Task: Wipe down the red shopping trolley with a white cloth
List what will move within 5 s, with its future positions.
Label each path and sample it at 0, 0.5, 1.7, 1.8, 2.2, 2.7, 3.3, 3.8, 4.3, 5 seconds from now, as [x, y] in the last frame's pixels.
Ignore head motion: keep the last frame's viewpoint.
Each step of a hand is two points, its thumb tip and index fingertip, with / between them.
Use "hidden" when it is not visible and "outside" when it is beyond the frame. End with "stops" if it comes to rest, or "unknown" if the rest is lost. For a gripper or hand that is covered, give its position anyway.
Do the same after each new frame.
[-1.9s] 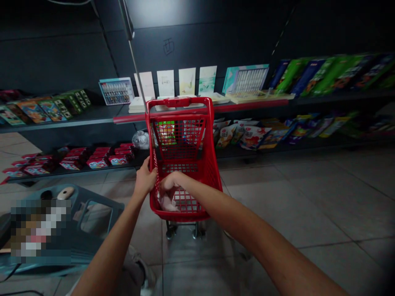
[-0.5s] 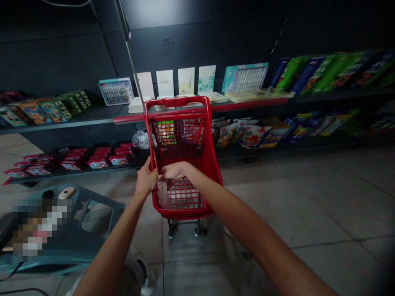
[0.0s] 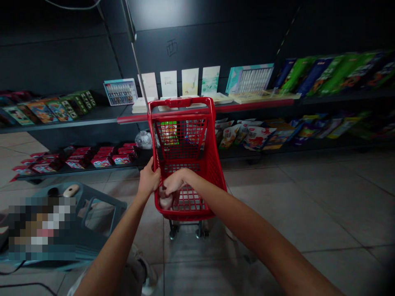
red shopping trolley: [185, 163] [185, 163] [180, 159] [180, 160] [178, 161] [177, 162] [172, 167] [169, 167] [170, 169] [167, 173]
white cloth: [165, 199] [182, 204] hidden hidden [203, 186] [196, 194] [178, 206] [156, 205] [146, 196] [141, 175]
left hand: [158, 169]/[160, 159] [159, 168]/[160, 157] [182, 183]/[181, 183] [185, 186]/[183, 186] [188, 195]/[183, 202] [177, 201]/[168, 209] [152, 195]/[144, 207] [128, 185]/[128, 195] [149, 213]/[150, 204] [118, 207]/[124, 203]
right hand: [165, 199]/[168, 197] [200, 206]/[197, 211] [185, 192]/[183, 195] unknown

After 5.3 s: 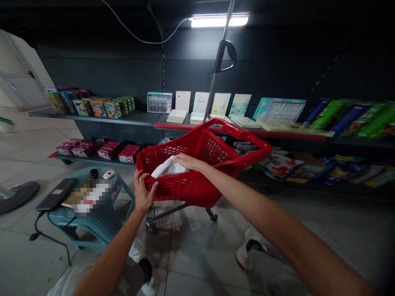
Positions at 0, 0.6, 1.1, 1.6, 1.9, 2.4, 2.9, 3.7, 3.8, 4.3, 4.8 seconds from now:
red shopping trolley: [196, 173] [210, 168] [221, 170] [220, 167] [221, 167] [219, 166] [219, 167] [221, 166] stops
white cloth: [167, 168] [164, 165] [205, 162] [179, 162] [178, 162] [227, 164] [198, 167] [179, 166] [179, 167] [215, 169] [181, 166]
left hand: [154, 182]/[150, 176] [169, 171]/[163, 162] [177, 167]/[170, 160] [175, 166]/[170, 160] [176, 165]/[169, 158] [175, 165]/[168, 156] [176, 166]/[169, 157] stops
right hand: [173, 162]/[170, 166] [167, 169]/[167, 168] [208, 165]/[211, 167] [181, 164]/[182, 163] [189, 166]/[183, 160] [239, 179]/[226, 168] [205, 170]/[208, 165] [183, 167]/[187, 162] [184, 168]/[188, 163] [222, 169]/[223, 166] [185, 169]/[191, 164]

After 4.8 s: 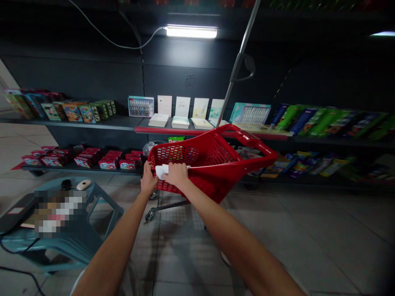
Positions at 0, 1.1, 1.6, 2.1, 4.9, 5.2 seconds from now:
red shopping trolley: [202, 168] [204, 172] [202, 171] [198, 171] [185, 173] [183, 174]
white cloth: [162, 171] [207, 171] [176, 174] [225, 171] [206, 155] [207, 153]
left hand: [158, 173]/[153, 162] [163, 171]/[157, 164] [159, 170]/[154, 165] [156, 169]/[149, 162] [181, 195]/[167, 170] [169, 197]/[155, 170]
right hand: [165, 173]/[172, 168] [202, 169]/[215, 172] [182, 173]/[180, 169] [232, 170]/[229, 168] [214, 154]/[211, 155] [218, 152]/[214, 152]

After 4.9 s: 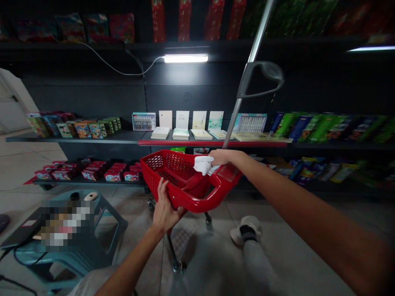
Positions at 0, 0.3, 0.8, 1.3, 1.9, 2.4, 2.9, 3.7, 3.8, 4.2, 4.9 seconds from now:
red shopping trolley: [185, 183] [183, 184] [179, 184] [173, 188] [170, 186] [169, 186] [173, 186] [176, 189] [173, 190] [163, 190] [148, 187]
white cloth: [204, 165] [206, 163] [205, 162] [180, 187] [233, 166] [229, 124] [225, 141] [220, 168] [219, 169] [200, 178] [167, 182]
left hand: [181, 205]/[167, 180] [170, 207]/[157, 181] [163, 207]/[149, 181] [157, 204]/[140, 180] [147, 202]/[134, 180] [138, 198]/[133, 179] [143, 198]/[141, 191] [167, 208]/[178, 194] [172, 206]/[181, 192] [144, 195]/[154, 188] [102, 185]/[115, 179]
right hand: [211, 164]/[209, 165] [215, 162]/[213, 162] [211, 164]/[207, 163] [189, 203]/[171, 191] [239, 168]/[231, 162] [230, 125]/[224, 122] unknown

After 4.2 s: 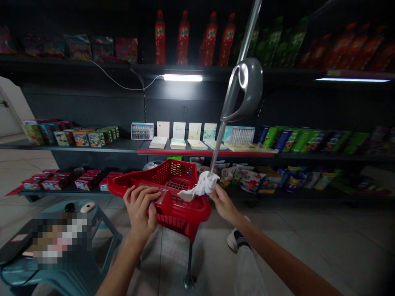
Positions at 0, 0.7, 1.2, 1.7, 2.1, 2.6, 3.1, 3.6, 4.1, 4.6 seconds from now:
red shopping trolley: [168, 197] [153, 195] [159, 194] [175, 190] [182, 188] [186, 184] [191, 182] [190, 182] [192, 182] [193, 180]
white cloth: [201, 186] [170, 190] [176, 192] [187, 189] [184, 186] [192, 182] [199, 182] [194, 180] [185, 179] [212, 180]
left hand: [152, 201]/[161, 195] [111, 192]/[122, 186] [112, 188]/[125, 184] [130, 178]/[131, 171] [169, 186]/[163, 177] [167, 180]/[159, 175] [167, 176]/[160, 171] [166, 177]/[160, 170] [167, 177]/[161, 170] [170, 180]/[161, 170]
right hand: [208, 189]/[201, 181] [177, 192]/[173, 193] [182, 195]/[176, 191] [194, 190]/[187, 185] [192, 187]/[186, 182] [199, 184]/[194, 178] [207, 185]/[203, 178] [193, 187]/[195, 178] [187, 186]/[188, 176] [214, 183]/[213, 179]

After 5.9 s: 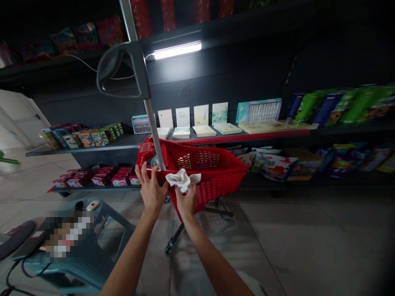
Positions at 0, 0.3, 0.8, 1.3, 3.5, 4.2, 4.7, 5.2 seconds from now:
red shopping trolley: [188, 173] [188, 173] [191, 175] [192, 174] [189, 175] [187, 180] [186, 180] [184, 184]
white cloth: hidden [175, 188] [235, 182] hidden [197, 195] [234, 175] [224, 179] [221, 186]
left hand: [165, 179]/[158, 167] [166, 179]/[159, 167] [169, 177]/[158, 168] [169, 178]/[159, 168] [167, 179]/[156, 171] [153, 176]/[145, 172] [152, 175]/[146, 170] [140, 177]/[131, 167]

